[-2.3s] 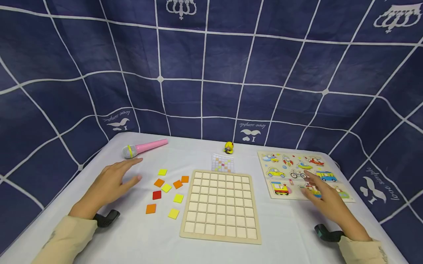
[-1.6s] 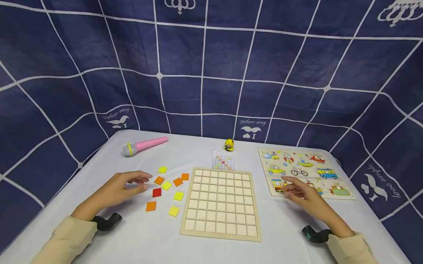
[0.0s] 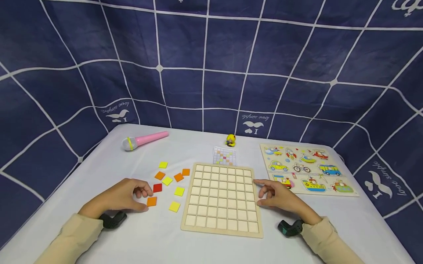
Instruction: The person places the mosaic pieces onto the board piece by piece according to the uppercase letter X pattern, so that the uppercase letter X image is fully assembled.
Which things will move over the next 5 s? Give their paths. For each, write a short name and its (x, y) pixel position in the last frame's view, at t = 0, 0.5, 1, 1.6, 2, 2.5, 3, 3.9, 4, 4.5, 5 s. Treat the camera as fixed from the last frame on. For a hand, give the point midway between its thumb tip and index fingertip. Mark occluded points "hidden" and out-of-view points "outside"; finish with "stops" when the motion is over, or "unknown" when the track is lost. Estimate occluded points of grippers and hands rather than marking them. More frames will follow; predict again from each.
orange square mosaic tile: (152, 202) (152, 201) (153, 198) (162, 188) (174, 182) (187, 177) (199, 172) (208, 171) (208, 172) stops
left hand: (144, 207) (145, 207) (146, 203) (155, 192) (166, 185) (180, 180) (192, 175) (203, 175) stops

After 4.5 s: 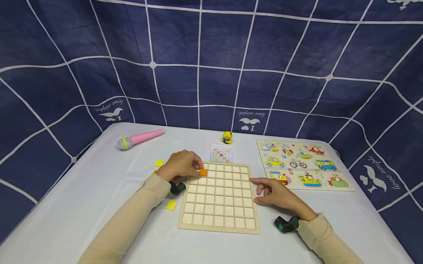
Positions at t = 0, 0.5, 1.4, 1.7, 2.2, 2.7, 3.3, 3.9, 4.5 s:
left hand: (198, 175) (197, 175) (182, 175) (176, 182) (168, 201) (164, 208) stops

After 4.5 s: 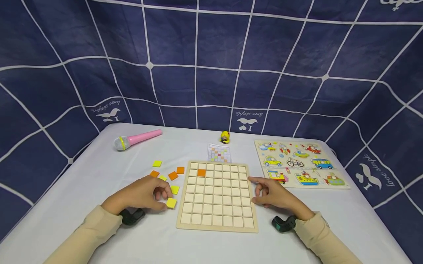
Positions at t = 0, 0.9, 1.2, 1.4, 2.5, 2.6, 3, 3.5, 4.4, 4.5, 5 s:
yellow square mosaic tile: (171, 203) (185, 189) (194, 184) (196, 182) (223, 173) (227, 173) (231, 172) (235, 173) stops
left hand: (163, 207) (175, 193) (186, 187) (189, 185) (217, 176) (220, 176) (227, 175) stops

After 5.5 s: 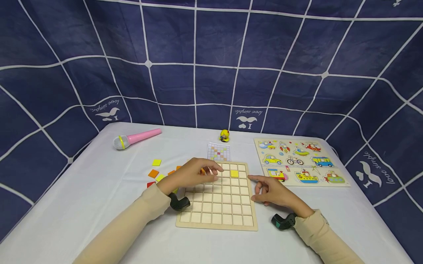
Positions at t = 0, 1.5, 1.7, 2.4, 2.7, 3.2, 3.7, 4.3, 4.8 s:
orange square mosaic tile: (153, 174) (153, 174) (153, 174) (153, 174) (153, 174) (152, 166) (158, 163) (172, 165) (189, 171)
left hand: (217, 177) (147, 162) (145, 168) (147, 176) (146, 176) (145, 170) (151, 167) (166, 169) (182, 175)

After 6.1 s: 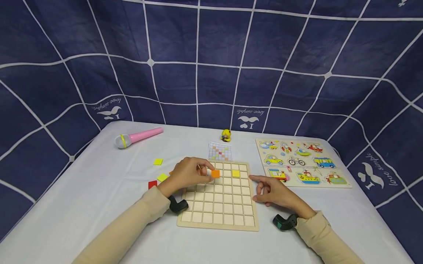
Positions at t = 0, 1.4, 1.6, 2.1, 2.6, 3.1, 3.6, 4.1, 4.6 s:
left hand: (211, 178) (205, 182) (205, 182) (199, 171) (172, 153) (157, 153) (152, 161) stops

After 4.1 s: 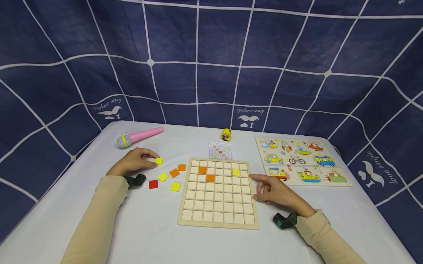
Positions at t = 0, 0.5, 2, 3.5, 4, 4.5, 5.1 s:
yellow square mosaic tile: (159, 161) (161, 158) (195, 162) (230, 176) (228, 179) stops
left hand: (153, 163) (155, 161) (190, 165) (226, 178) (224, 182) stops

